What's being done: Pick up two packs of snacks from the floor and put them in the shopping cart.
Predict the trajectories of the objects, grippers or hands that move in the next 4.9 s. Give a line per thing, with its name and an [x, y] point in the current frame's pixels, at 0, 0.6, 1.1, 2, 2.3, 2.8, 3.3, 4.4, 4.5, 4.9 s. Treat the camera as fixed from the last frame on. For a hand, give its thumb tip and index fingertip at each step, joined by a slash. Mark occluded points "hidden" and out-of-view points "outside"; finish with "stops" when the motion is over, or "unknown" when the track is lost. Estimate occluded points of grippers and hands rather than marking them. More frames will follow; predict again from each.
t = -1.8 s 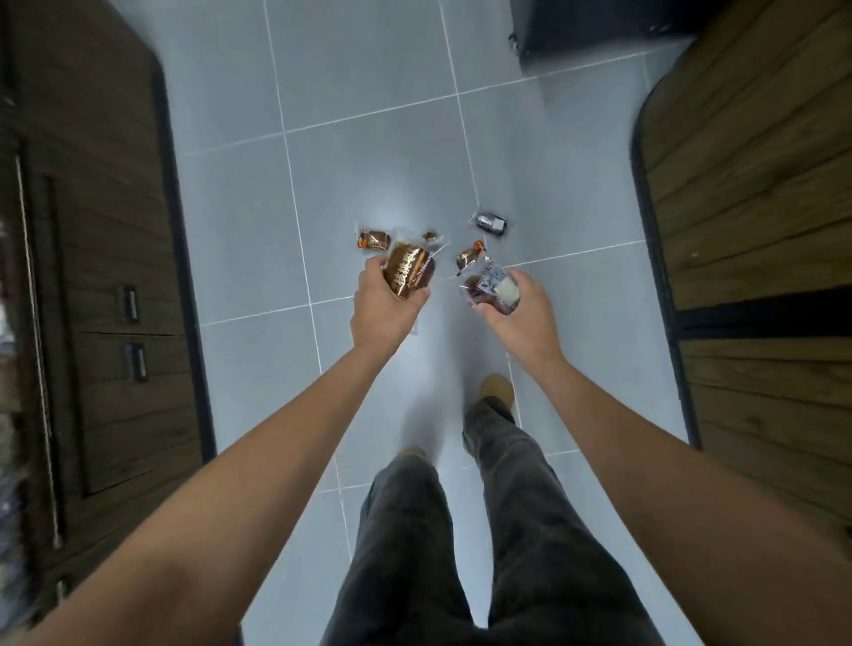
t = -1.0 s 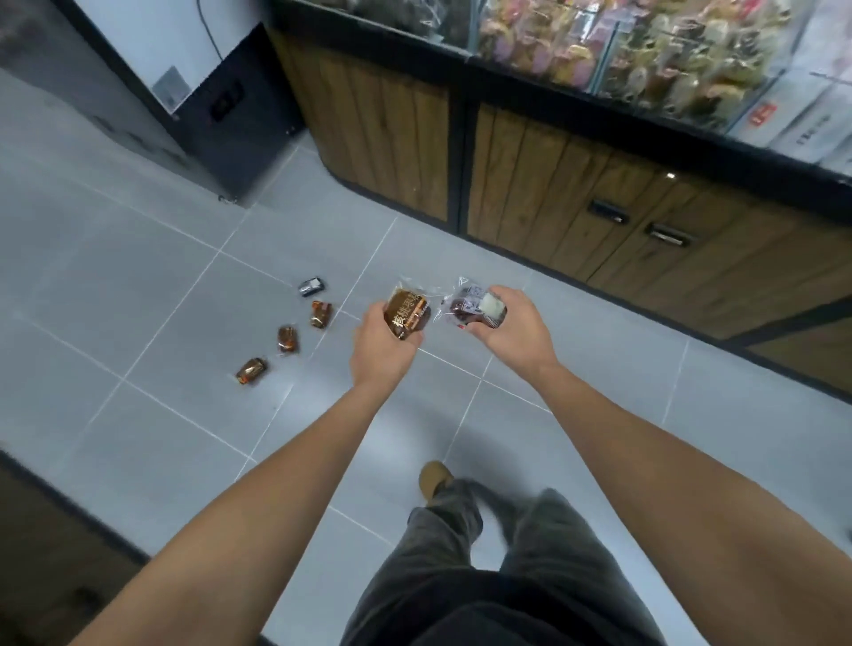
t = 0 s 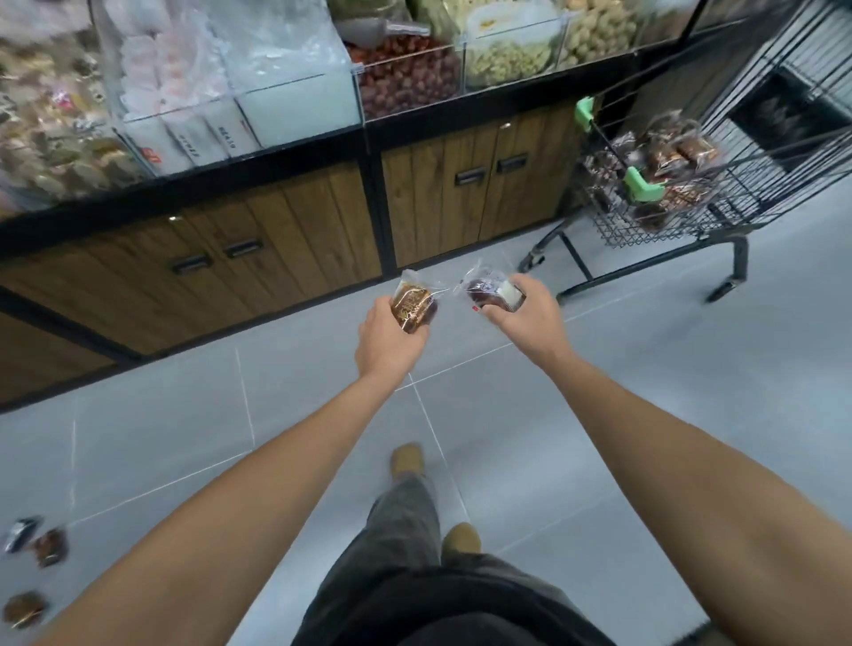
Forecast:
brown snack pack with gold lettering: [414, 305] [607, 199] [685, 130] [643, 150] [621, 170] [613, 178] hidden hidden hidden hidden
dark snack pack with white label: [494, 292] [685, 208] [754, 129] [667, 151] [641, 169] [633, 174] [656, 143] hidden hidden hidden
left hand: [425, 323]/[400, 304] [617, 216]/[594, 201] [697, 139]/[670, 136] [661, 153]/[644, 158] [638, 170]/[616, 179] [631, 180]/[613, 185] [645, 124]/[625, 118] [494, 368]/[451, 406] [475, 412]/[436, 452] [362, 595]/outside
right hand: [482, 307]/[493, 295] [672, 217]/[686, 212] [743, 137]/[755, 143] [673, 150]/[675, 152] [643, 169]/[648, 174] [633, 174]/[638, 176] [655, 128]/[643, 123] [482, 342]/[451, 340] [463, 377]/[433, 377] [347, 541]/[313, 544]

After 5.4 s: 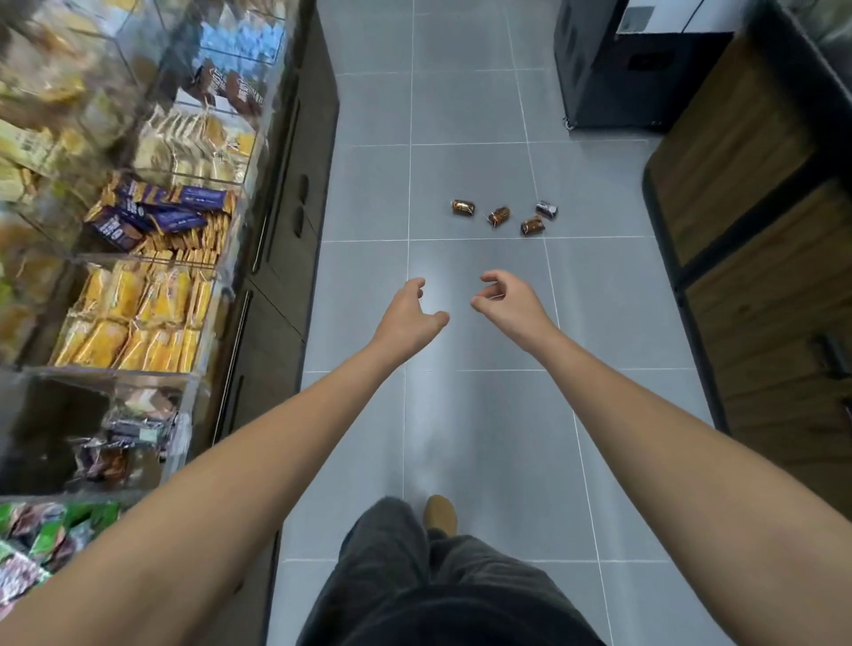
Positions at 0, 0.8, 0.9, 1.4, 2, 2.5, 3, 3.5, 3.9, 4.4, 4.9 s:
brown and orange snack pack: [462, 208] [462, 208] [462, 208] [462, 208] [462, 208] [462, 208] [467, 206] [495, 154] [540, 104] [592, 102] [608, 181]
brown and orange snack pack: [498, 216] [498, 216] [498, 216] [498, 216] [498, 216] [498, 216] [502, 212] [525, 165] [557, 124] [589, 134] [578, 224]
left hand: [444, 310]/[419, 277] [459, 100]/[453, 86] [464, 88]/[460, 77] [501, 61]/[493, 56] [490, 133]/[491, 131] [475, 204]/[475, 191] [468, 210]/[472, 202] [497, 158]/[495, 150] [537, 108]/[547, 101] [581, 109]/[604, 106] [590, 188]/[629, 192]
right hand: [473, 299]/[478, 279] [481, 112]/[487, 107] [487, 101]/[491, 95] [523, 65]/[525, 66] [508, 130]/[513, 134] [491, 198]/[508, 201] [494, 211]/[511, 206] [519, 162]/[538, 161] [549, 118]/[575, 121] [579, 121]/[608, 136] [569, 201]/[585, 231]

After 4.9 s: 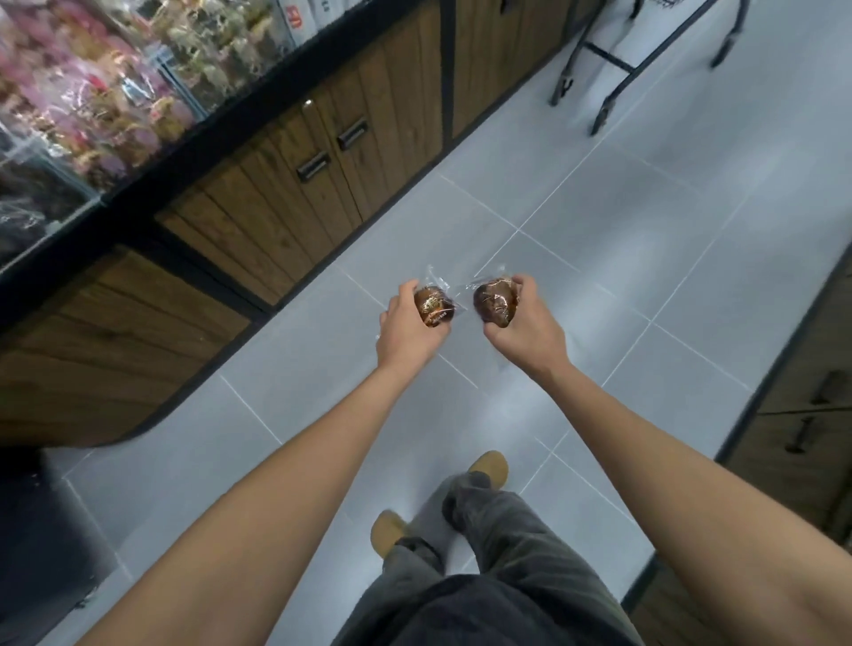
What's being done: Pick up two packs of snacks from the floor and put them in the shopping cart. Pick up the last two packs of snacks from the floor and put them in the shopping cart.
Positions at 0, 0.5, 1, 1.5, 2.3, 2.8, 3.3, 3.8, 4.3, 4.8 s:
brown and orange snack pack: [433, 305] [580, 193] [684, 62] outside outside outside outside outside outside outside
brown and orange snack pack: [495, 301] [643, 194] [741, 71] outside outside outside outside outside outside outside
left hand: [451, 318]/[421, 284] [596, 210]/[565, 183] [696, 80]/[677, 62] outside outside outside outside outside outside outside
right hand: [488, 322]/[511, 280] [634, 209]/[659, 174] [734, 79]/[758, 50] outside outside outside outside outside outside outside

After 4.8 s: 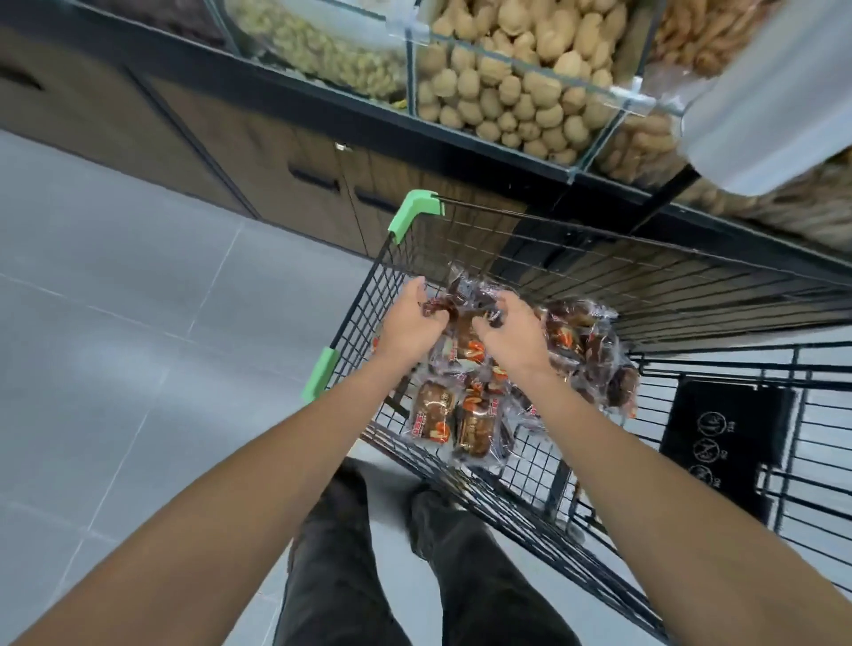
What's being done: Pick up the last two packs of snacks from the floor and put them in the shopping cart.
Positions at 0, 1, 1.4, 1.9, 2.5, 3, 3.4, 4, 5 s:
left hand: [447, 313]/[430, 278] outside outside outside outside outside outside outside outside
right hand: [475, 316]/[495, 289] outside outside outside outside outside outside outside outside

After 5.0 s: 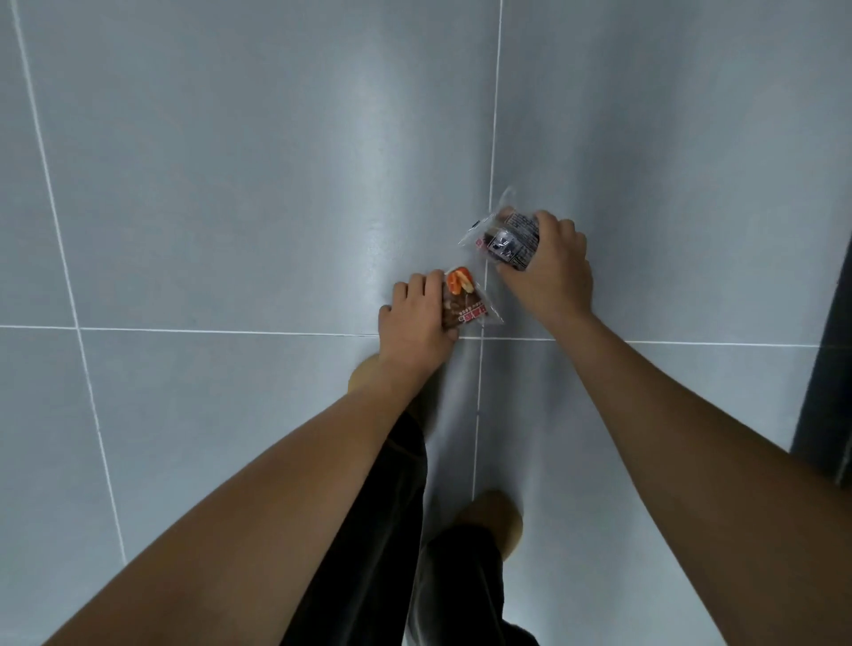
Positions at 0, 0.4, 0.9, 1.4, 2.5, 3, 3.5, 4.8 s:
brown and orange snack pack: [459, 298] [427, 353] hidden hidden hidden hidden hidden outside
dark snack pack with white label: [511, 238] [648, 350] hidden hidden hidden hidden hidden outside
left hand: [455, 325]/[439, 274] [436, 415]/[373, 298] unknown
right hand: [494, 257]/[534, 218] [626, 406]/[719, 315] unknown

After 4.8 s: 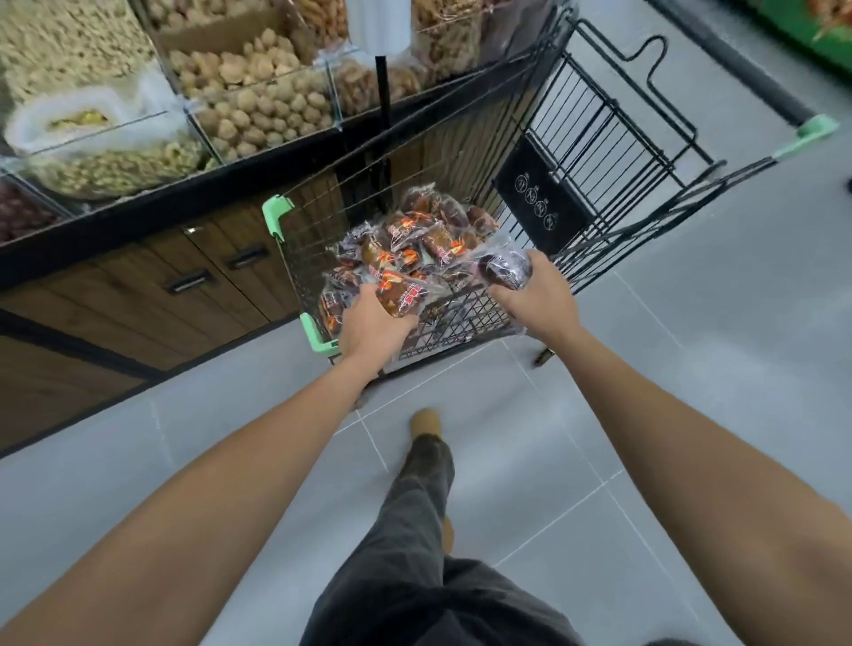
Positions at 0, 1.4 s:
dark snack pack with white label: [503, 266] [427, 282]
left hand: [417, 315]/[385, 296] [414, 302]/[386, 315]
right hand: [488, 288]/[510, 267] [417, 288]/[439, 274]

